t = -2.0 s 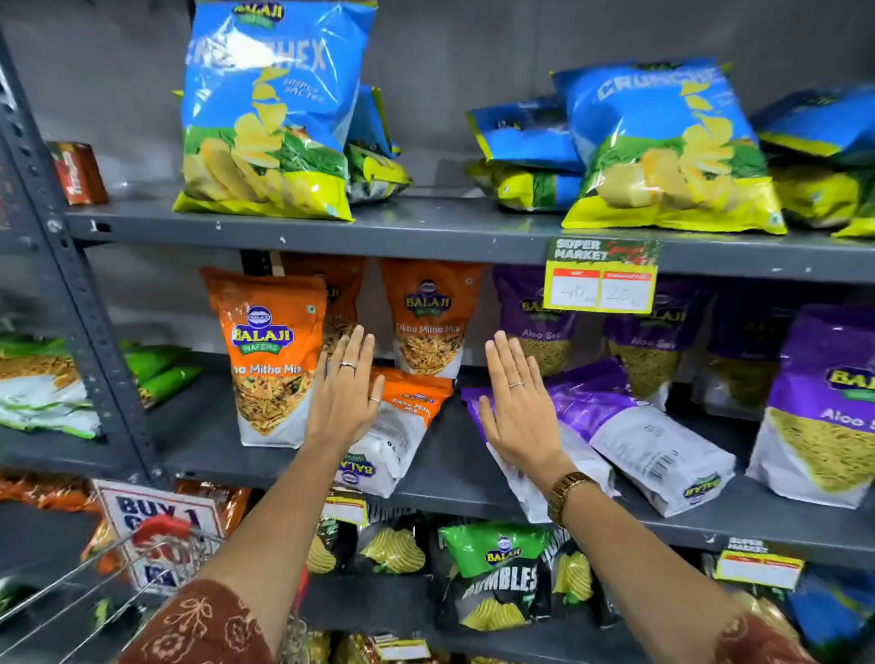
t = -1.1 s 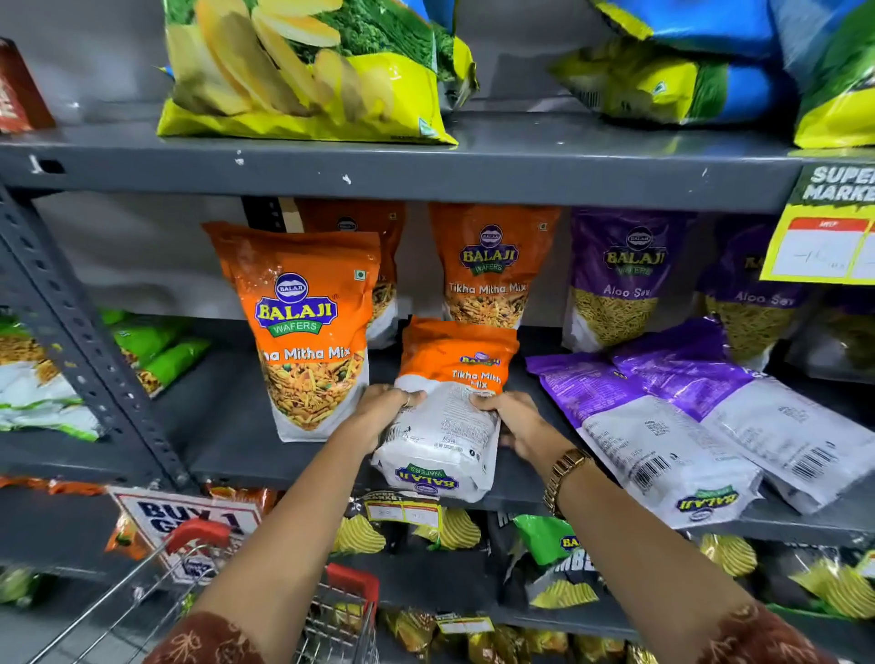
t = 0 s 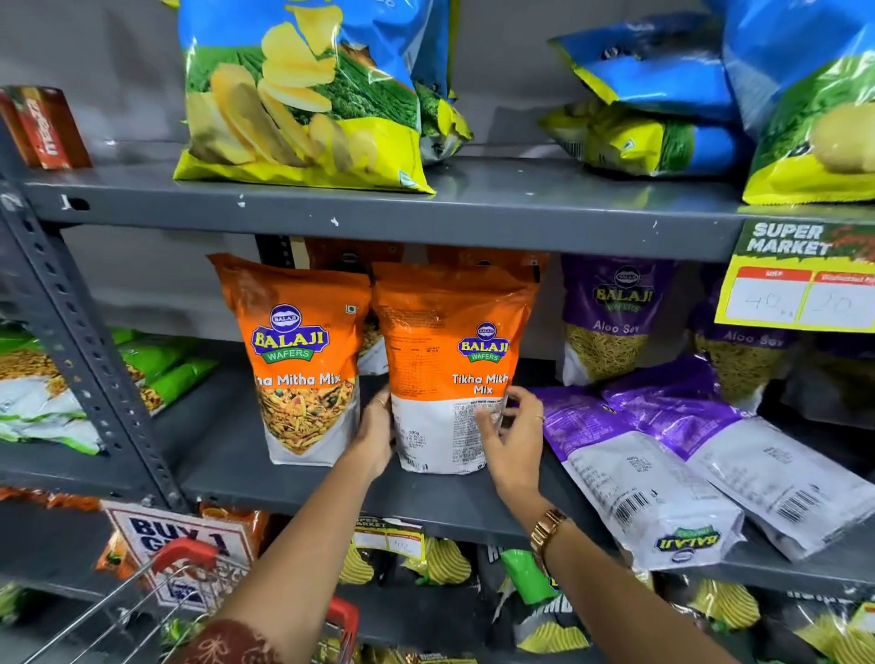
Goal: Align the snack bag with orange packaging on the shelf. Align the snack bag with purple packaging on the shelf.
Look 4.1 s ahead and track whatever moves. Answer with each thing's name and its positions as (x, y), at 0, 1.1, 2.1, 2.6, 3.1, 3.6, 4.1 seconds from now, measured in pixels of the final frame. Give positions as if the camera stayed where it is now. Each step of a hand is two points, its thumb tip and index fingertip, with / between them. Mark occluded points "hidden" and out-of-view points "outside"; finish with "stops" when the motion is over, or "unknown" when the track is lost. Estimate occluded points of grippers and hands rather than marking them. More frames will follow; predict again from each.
orange Balaji snack bag: (450, 367) (471, 380) (451, 371) stops
purple Balaji Aloo Sev bag: (632, 472) (632, 472) (632, 472) (632, 472) (620, 466) (611, 405) (618, 406)
left hand: (389, 384)/(421, 384) (422, 374)/(432, 385) (424, 387)/(395, 391) (553, 425)/(541, 431) (623, 467)/(603, 457) (609, 452)/(587, 410) (553, 405)/(590, 414)
right hand: (478, 409)/(504, 390) (495, 436)/(497, 426) (523, 423)/(516, 402) (639, 429)/(637, 434) (640, 434)/(660, 457) (642, 441)/(654, 409) (660, 449)/(682, 438)

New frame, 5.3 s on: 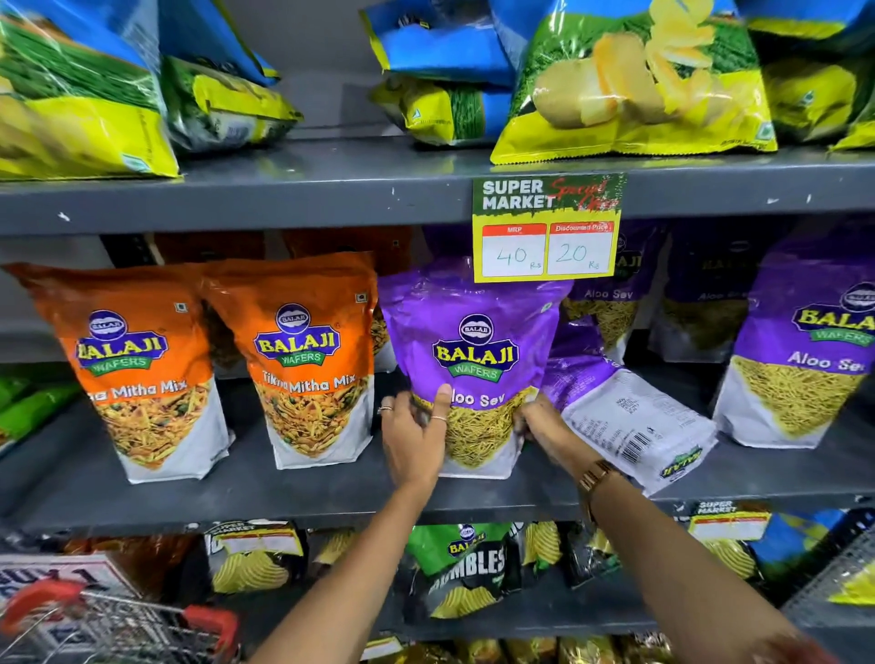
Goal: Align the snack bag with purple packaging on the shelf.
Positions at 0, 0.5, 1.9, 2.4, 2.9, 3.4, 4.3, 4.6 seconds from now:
purple Balaji Aloo Sev bag: (626, 413) (626, 413) (618, 351) (627, 347) (627, 354) (628, 336) (646, 339) (640, 339)
left hand: (447, 387)/(429, 408) (426, 388)/(429, 392) (617, 419)/(598, 380) (566, 368)/(587, 364) (592, 374)/(600, 379) (596, 379)/(591, 391) (583, 279)/(562, 278) (570, 278)/(556, 270)
right hand: (522, 429)/(520, 423) (572, 390)/(562, 379) (664, 390)/(665, 371) (679, 397)/(691, 382) (674, 386)/(663, 377) (670, 392)/(654, 388) (732, 288)/(717, 281) (735, 274)/(723, 277)

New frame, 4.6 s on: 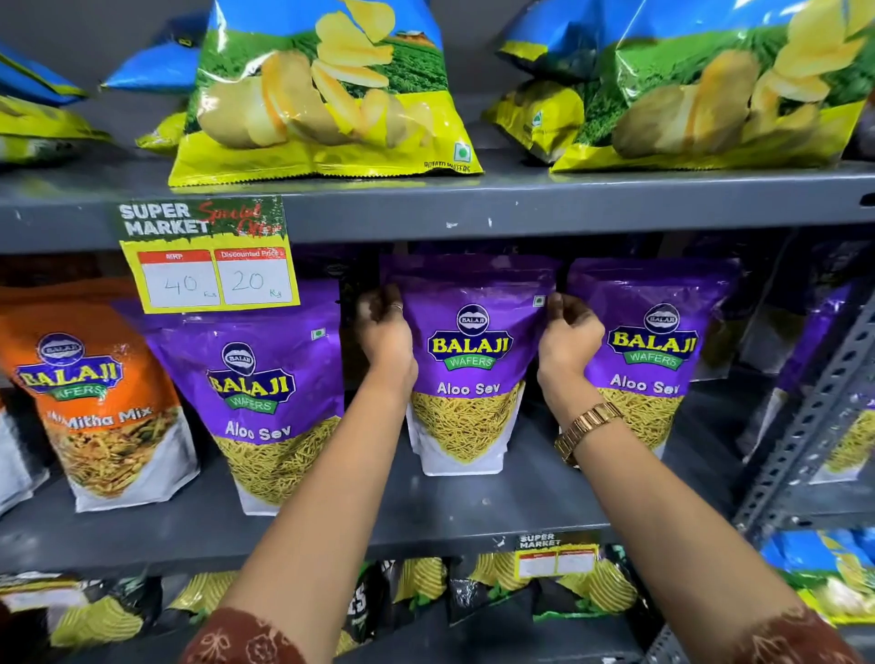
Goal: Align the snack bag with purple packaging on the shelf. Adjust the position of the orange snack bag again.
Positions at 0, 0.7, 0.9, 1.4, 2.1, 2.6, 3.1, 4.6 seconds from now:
orange Balaji snack bag: (90, 393) (90, 393) (90, 393) (90, 393) (90, 393) (90, 393) (90, 393) (113, 397)
purple Balaji Aloo Sev bag: (256, 396) (256, 396) (256, 396) (256, 396) (270, 400) (298, 385) stops
left hand: (391, 301)/(384, 292) (408, 390)/(428, 392) (407, 395)/(424, 399) (358, 437)/(376, 429) (235, 417)/(216, 418) (264, 409)/(261, 405) (204, 428)/(222, 428) (1, 397)/(2, 394)
right hand: (553, 295)/(548, 298) (511, 391)/(505, 387) (509, 392)/(501, 390) (501, 412)/(509, 393) (299, 449)/(339, 417) (330, 441)/(367, 402) (331, 434)/(347, 410) (100, 479)/(179, 415)

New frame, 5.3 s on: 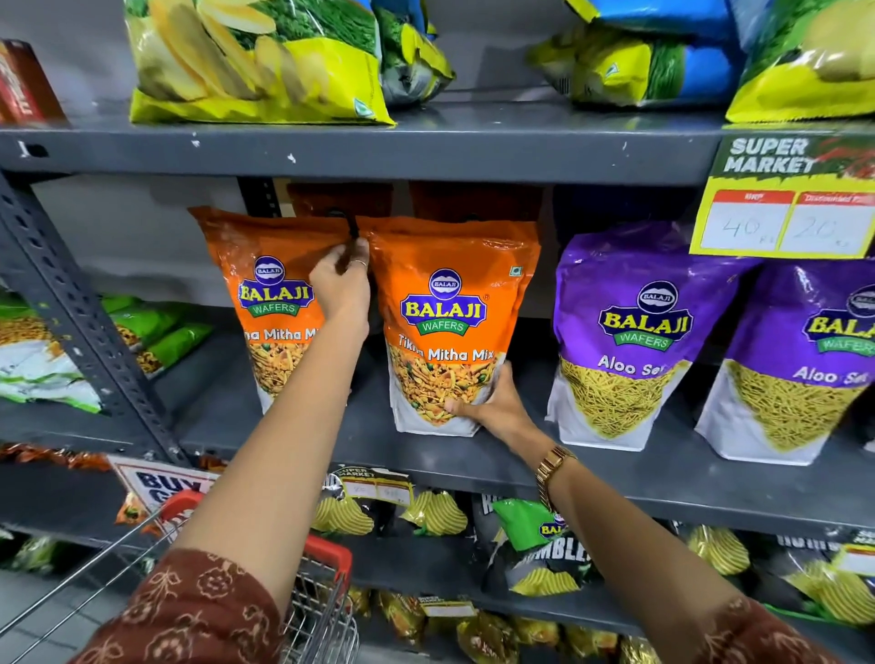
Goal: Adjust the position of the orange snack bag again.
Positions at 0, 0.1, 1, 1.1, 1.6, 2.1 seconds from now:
left hand: (364, 235)/(352, 241) (349, 238)/(340, 243) (250, 325)/(277, 336) (256, 336)/(288, 342) (245, 343)/(274, 349) (226, 345)/(244, 360)
right hand: (443, 406)/(478, 366) (444, 408)/(491, 355) (323, 377)/(354, 330) (311, 391)/(361, 344) (304, 394)/(333, 375) (326, 375)/(339, 356)

